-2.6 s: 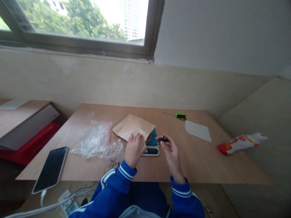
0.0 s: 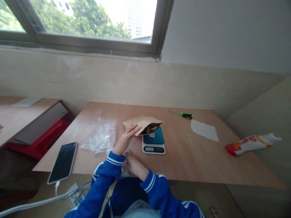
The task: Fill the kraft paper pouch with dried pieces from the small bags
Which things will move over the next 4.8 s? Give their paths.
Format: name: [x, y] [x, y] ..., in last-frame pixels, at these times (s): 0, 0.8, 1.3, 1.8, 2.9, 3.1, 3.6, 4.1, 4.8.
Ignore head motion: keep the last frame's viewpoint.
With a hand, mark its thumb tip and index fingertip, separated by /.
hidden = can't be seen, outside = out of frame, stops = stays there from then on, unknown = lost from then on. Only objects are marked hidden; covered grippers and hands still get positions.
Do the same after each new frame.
kraft paper pouch: [142, 125] [142, 125] [142, 125] [142, 125] [142, 125] [142, 125] [142, 125] [143, 123] [136, 124]
small clear plastic bag: hidden [115, 163] [121, 164] [135, 152] [103, 133] [108, 134] [103, 135] [105, 135] hidden
curled brown dried pieces: hidden [115, 173] [120, 171] [132, 160] [148, 146] [150, 147] [152, 148] [156, 149] [146, 104]
left hand: [133, 134]/[139, 127] [108, 162]/[107, 159] [114, 157]/[115, 156] [127, 145]/[129, 139] [95, 125]/[94, 123] [104, 127]/[98, 118] [112, 132]/[111, 128] [142, 137]/[144, 131] [133, 114]/[132, 116]

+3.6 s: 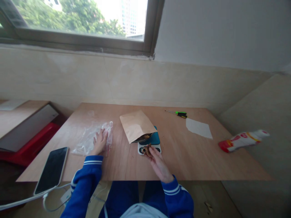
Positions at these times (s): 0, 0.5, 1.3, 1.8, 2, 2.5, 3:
kraft paper pouch: [137, 126] [138, 124] [129, 125] [128, 125] [126, 126] [128, 127] [132, 125]
curled brown dried pieces: [147, 151] [150, 151] [137, 106] hidden hidden hidden hidden
left hand: [106, 134]/[105, 130] [137, 139]/[139, 132] [126, 115]/[126, 117] [121, 111]/[125, 115] [116, 122]/[119, 115] [125, 131]/[121, 124] [126, 131]/[123, 124]
right hand: [150, 149]/[148, 146] [153, 149]/[151, 146] [139, 109]/[136, 107] [129, 116]/[123, 117] [124, 117]/[121, 117] [126, 119]/[125, 121] [152, 120]/[143, 116]

